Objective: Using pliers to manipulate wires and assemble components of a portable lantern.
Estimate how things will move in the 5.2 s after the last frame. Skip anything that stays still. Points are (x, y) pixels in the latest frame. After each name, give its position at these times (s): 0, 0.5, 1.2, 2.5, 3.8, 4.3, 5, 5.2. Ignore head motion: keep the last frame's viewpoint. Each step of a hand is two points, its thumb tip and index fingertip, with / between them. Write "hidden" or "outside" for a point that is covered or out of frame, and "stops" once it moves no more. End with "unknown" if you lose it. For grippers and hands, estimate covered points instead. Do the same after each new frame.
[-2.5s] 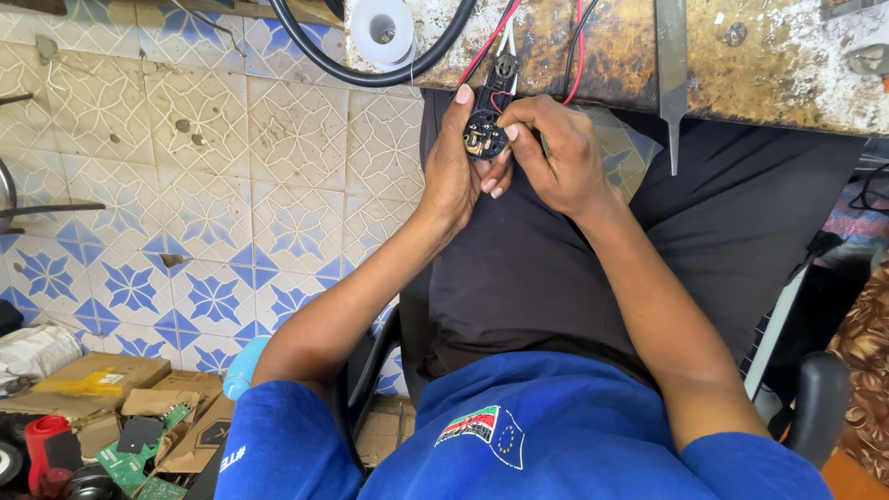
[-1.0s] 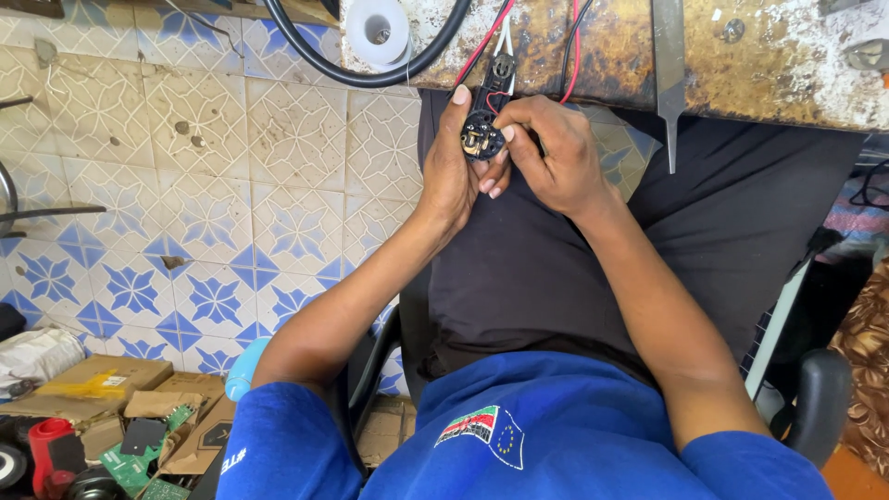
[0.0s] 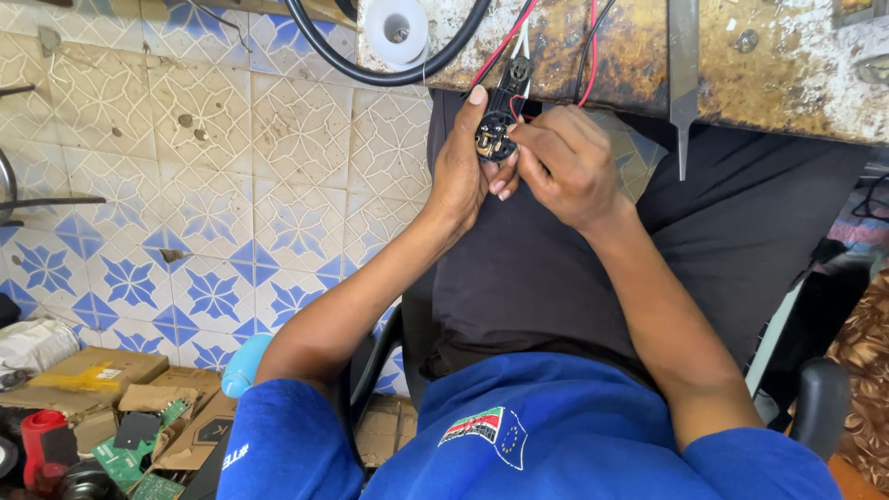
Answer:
left hand: (477, 89)/(521, 143) (477, 87)/(520, 120) (478, 93)/(520, 126) (492, 98)/(524, 127) (496, 99)/(527, 128) (496, 105)/(530, 123) (509, 121)/(540, 118) (518, 137)/(541, 120)
right hand: (525, 128)/(515, 135) (517, 134)/(508, 128) (523, 136)/(510, 134) (520, 124)/(527, 130) (520, 124)/(507, 120) (528, 130)/(517, 119) (537, 130)/(528, 121) (539, 132)/(528, 128)

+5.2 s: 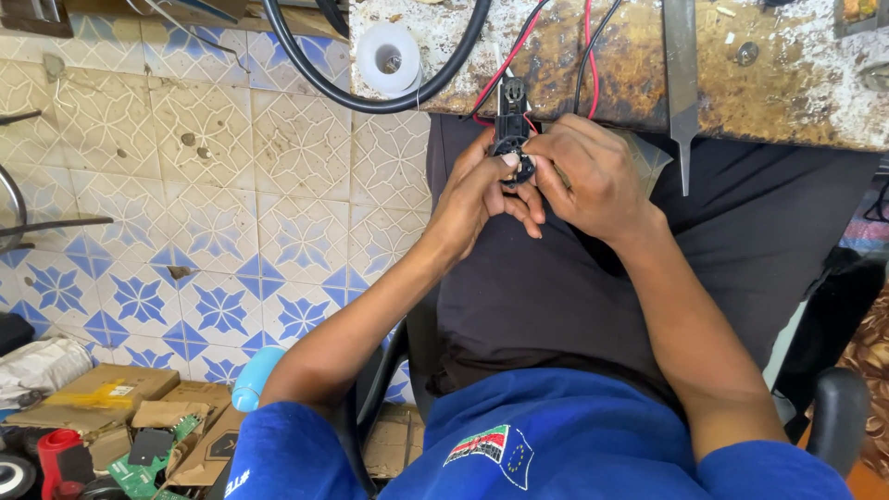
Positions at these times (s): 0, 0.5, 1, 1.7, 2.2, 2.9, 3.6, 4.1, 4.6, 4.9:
left hand: (514, 158)/(537, 139) (509, 165)/(533, 146) (509, 163)/(525, 146) (513, 163)/(527, 137) (513, 160)/(527, 139) (512, 160)/(525, 134) (510, 162)/(526, 136) (510, 163)/(523, 137) (509, 162)/(522, 131) (509, 159)/(518, 125)

